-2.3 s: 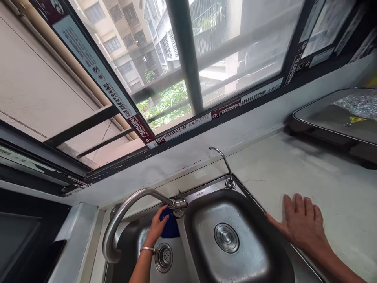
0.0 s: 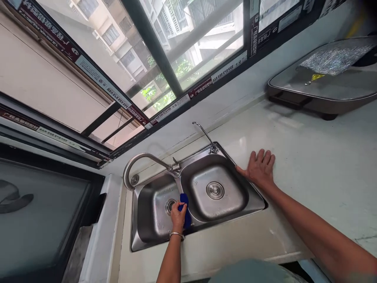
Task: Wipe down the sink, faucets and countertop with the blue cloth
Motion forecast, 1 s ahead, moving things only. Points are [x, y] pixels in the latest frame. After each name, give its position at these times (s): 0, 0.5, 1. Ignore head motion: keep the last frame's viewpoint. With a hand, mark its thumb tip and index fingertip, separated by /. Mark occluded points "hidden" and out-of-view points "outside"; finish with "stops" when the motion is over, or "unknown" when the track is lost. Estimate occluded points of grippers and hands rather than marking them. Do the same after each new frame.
blue cloth: [185, 210] [195, 212] [232, 206]
right hand: [238, 166]/[255, 152] [243, 179]/[243, 168] [240, 210]/[234, 206]

